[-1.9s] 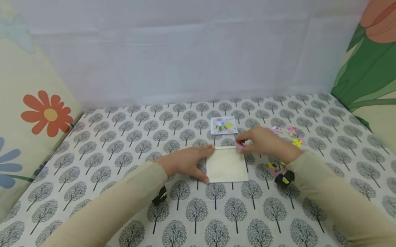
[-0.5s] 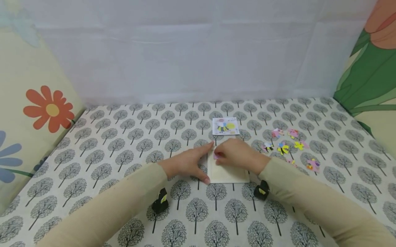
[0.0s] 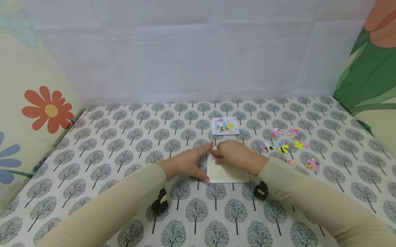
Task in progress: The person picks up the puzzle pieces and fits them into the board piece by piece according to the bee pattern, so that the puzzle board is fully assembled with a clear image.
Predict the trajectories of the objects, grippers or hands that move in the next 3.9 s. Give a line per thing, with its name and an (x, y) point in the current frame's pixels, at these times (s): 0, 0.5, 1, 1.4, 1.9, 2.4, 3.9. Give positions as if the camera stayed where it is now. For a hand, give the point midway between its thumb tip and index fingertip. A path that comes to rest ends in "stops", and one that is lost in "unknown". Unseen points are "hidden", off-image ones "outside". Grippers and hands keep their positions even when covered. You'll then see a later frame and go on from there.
right hand: (200, 158) (200, 159) (202, 159) (200, 159) (205, 152) (229, 136) (260, 127)

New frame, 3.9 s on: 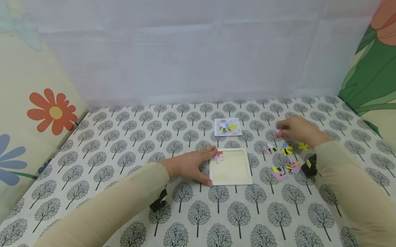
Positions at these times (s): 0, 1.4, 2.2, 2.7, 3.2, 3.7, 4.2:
pink edge puzzle piece with bee wing: (279, 133) (279, 132) (259, 137) (244, 144) (233, 148) (227, 152) (225, 153)
right hand: (263, 128) (263, 137) (247, 141) (231, 150) (221, 154) (215, 156) (212, 156)

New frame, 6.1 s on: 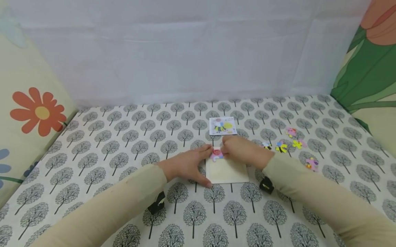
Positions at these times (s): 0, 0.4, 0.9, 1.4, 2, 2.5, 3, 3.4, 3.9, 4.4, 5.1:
right hand: (210, 153) (211, 154) (210, 147) (220, 136) (242, 129) (256, 125) (268, 124) (272, 126) (274, 129) (272, 132) (272, 134)

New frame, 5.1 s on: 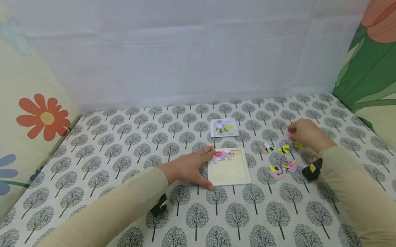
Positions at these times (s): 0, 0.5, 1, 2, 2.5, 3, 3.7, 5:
pink corner puzzle piece with red and yellow marks: (292, 130) (289, 132) (278, 134) (241, 151) (238, 152) (237, 154) stops
right hand: (274, 134) (272, 133) (261, 134) (223, 153) (220, 157) (221, 159) (219, 158) (219, 155)

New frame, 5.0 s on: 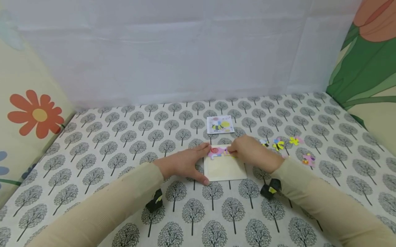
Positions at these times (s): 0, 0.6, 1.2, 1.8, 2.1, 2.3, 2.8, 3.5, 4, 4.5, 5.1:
right hand: (215, 152) (216, 150) (227, 138) (240, 136) (244, 138) (246, 140) (245, 144) (245, 144) (245, 144) (245, 144) (243, 150)

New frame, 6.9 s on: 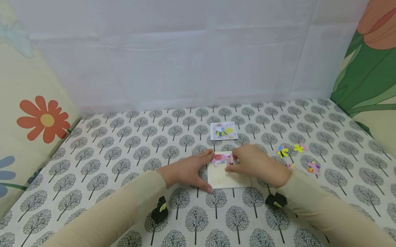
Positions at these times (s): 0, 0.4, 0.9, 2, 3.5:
puzzle piece with black-striped bee tail: (231, 161) (226, 163) (219, 164) (215, 165) (214, 167)
right hand: (217, 167) (212, 166) (205, 169) (202, 171) (204, 173)

